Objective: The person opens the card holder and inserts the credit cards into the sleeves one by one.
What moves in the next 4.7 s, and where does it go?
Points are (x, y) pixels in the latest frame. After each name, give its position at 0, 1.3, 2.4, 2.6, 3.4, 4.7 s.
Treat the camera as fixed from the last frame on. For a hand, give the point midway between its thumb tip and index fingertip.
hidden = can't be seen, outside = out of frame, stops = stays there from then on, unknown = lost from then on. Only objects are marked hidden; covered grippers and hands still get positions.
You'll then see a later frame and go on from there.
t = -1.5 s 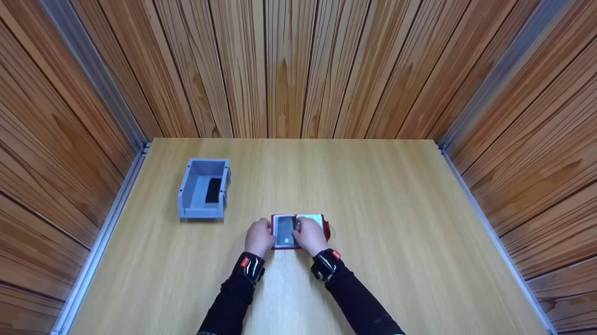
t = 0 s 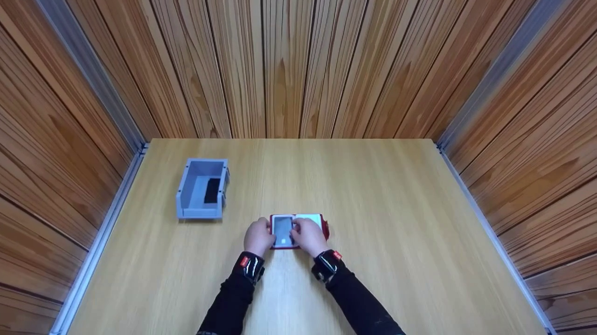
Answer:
right hand: (297, 228) (315, 219) (314, 223) (313, 223) (310, 224) (300, 227)

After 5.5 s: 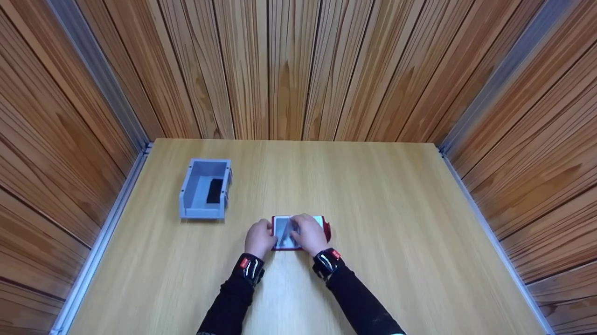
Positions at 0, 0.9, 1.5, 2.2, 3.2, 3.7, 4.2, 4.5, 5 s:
left hand: (277, 235) (278, 234) (285, 233) (280, 235) (279, 234) (278, 235) (271, 224) (253, 206) (217, 186)

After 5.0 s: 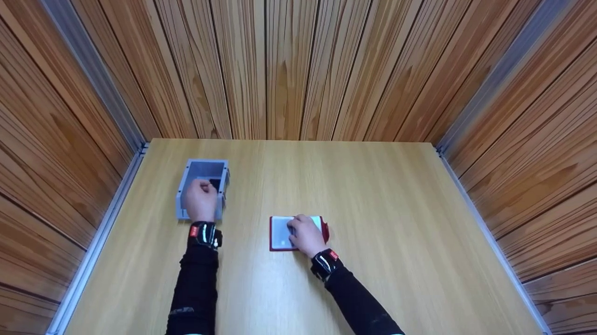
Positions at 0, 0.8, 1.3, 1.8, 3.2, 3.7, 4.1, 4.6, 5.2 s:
black credit card: (214, 188) (214, 188) (214, 188) (213, 188) (215, 189) (215, 189) (216, 188) (209, 178) (219, 170)
left hand: (214, 187) (210, 191) (216, 192) (219, 200) (217, 194) (214, 193) (213, 194) (203, 185) (213, 179)

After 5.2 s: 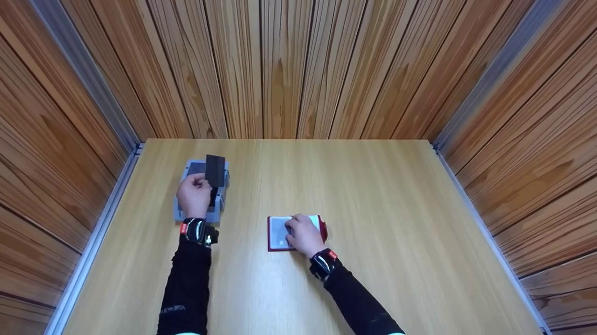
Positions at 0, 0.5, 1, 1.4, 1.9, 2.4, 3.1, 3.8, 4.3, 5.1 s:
black credit card: (215, 171) (229, 178) (250, 191) (268, 208) (280, 219) (284, 220) (293, 219) (303, 220) (303, 222) (299, 230)
left hand: (210, 180) (223, 186) (243, 199) (259, 215) (273, 225) (278, 228) (273, 228) (273, 236) stops
right hand: (291, 231) (290, 230) (290, 229) (290, 218) (292, 217) (295, 218) (305, 217) (315, 216) (315, 218) (310, 225)

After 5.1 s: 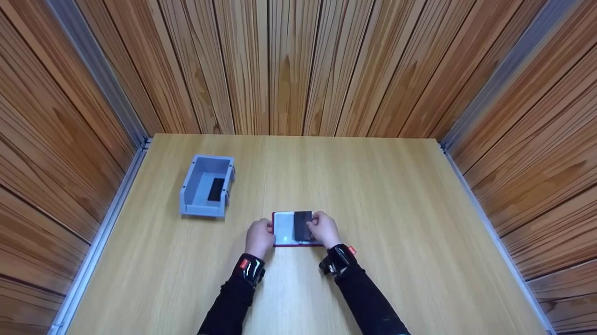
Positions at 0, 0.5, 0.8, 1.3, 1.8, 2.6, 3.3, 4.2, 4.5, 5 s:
black credit card: (303, 226) (298, 227) (295, 228) (291, 228) (286, 229) stops
right hand: (315, 222) (310, 223) (307, 223) (303, 223) (301, 224) (299, 226) (314, 215) (317, 220) stops

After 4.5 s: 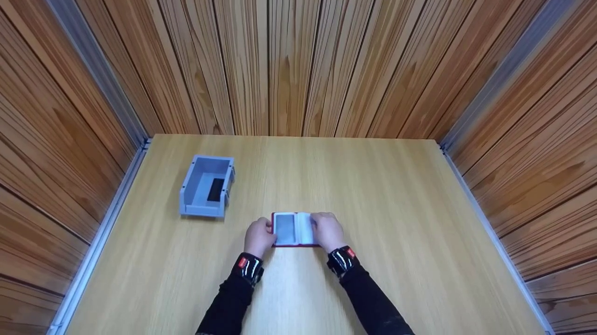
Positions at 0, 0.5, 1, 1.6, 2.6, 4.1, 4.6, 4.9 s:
right hand: (316, 222) (316, 223) (307, 225) (301, 224) (298, 224) (301, 224) (298, 228) (298, 228)

